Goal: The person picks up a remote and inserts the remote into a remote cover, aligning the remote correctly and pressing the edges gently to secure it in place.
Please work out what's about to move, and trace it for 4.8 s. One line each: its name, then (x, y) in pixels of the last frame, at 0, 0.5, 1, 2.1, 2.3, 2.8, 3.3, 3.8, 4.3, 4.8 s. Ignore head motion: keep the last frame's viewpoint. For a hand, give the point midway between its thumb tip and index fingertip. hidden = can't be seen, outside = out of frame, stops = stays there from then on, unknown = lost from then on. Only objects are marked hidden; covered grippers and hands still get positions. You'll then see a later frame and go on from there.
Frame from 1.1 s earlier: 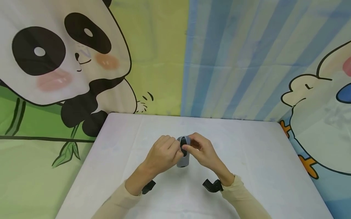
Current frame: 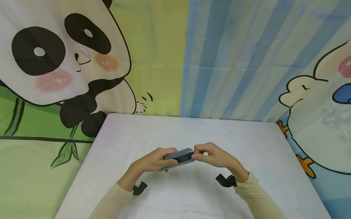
black remote in blue-gray cover: (177, 159) (174, 164) (176, 159) (181, 154) (182, 153) (187, 154) (188, 153) (190, 145) (187, 144) (185, 144)
left hand: (178, 163) (175, 169) (175, 164) (180, 162) (181, 161) (187, 158) (188, 156) (183, 154) (183, 142) (182, 143)
right hand: (196, 159) (195, 167) (194, 164) (195, 158) (194, 158) (196, 147) (196, 147) (195, 143) (189, 153) (187, 158)

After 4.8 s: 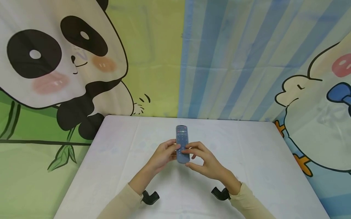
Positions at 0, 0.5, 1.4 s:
black remote in blue-gray cover: (183, 144) (185, 145) (186, 136)
left hand: (179, 143) (182, 145) (181, 136)
right hand: (185, 159) (188, 145) (188, 136)

